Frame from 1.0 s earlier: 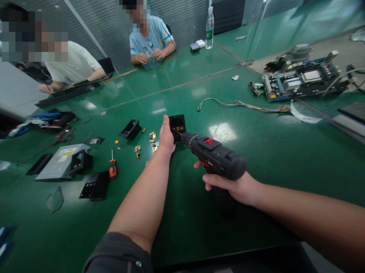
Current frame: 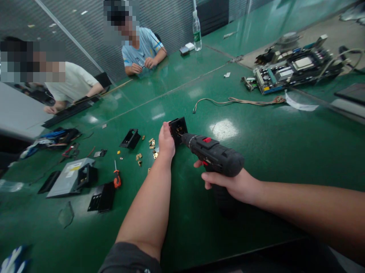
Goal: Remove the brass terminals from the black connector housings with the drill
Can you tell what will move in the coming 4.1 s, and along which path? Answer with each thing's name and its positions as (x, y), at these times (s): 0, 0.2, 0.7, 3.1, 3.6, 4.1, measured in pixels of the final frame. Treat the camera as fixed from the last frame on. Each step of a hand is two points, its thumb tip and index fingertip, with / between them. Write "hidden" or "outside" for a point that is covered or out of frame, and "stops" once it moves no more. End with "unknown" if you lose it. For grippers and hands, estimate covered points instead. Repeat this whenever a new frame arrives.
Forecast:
black and red cordless drill: (214, 156) (215, 157) (215, 159) (214, 164) stops
right hand: (196, 180)/(198, 161) (197, 180)/(195, 158) (197, 180)/(196, 161) (198, 192)/(194, 165) (198, 193)/(195, 168) (197, 192)/(197, 169)

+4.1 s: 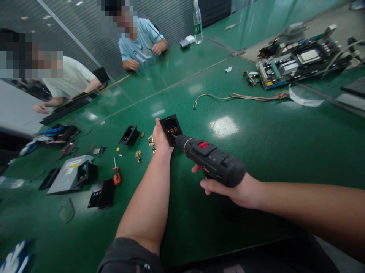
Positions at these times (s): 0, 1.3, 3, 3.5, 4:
black and red cordless drill: (212, 161) (216, 157) (216, 154) stops
right hand: (196, 189)/(196, 167) (195, 180)/(195, 167) (198, 177)/(196, 158) stops

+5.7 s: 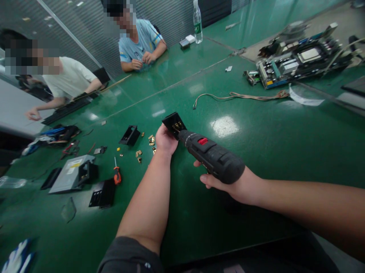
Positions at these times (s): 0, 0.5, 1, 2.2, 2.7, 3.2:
right hand: (196, 181)/(194, 155) (197, 181)/(199, 165) (198, 181)/(198, 159) (197, 181)/(193, 153) (197, 181)/(192, 152) (198, 181)/(195, 160)

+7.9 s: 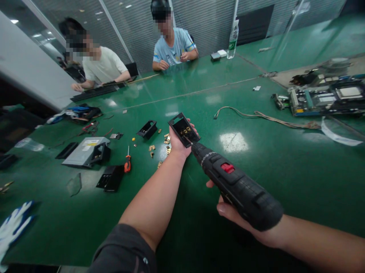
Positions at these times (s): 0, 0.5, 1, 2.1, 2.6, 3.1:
black and red cordless drill: (237, 187) (240, 186) (240, 183) (235, 180) (231, 176) (228, 175)
right hand: (212, 209)/(210, 165) (214, 206)/(210, 168) (215, 204)/(210, 184) (216, 199)/(211, 160) (213, 196)/(209, 166) (212, 195)/(207, 171)

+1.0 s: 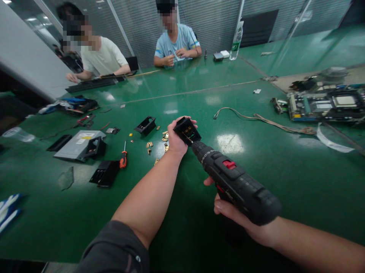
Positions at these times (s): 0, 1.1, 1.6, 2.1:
black and red cordless drill: (237, 184) (232, 181) (229, 176) (225, 175)
left hand: (173, 118)/(188, 119) (179, 118)/(191, 120) (182, 122)/(195, 120) (181, 118)/(194, 119)
right hand: (211, 204)/(207, 183) (212, 199)/(209, 160) (209, 196)/(207, 165) (208, 195)/(205, 170)

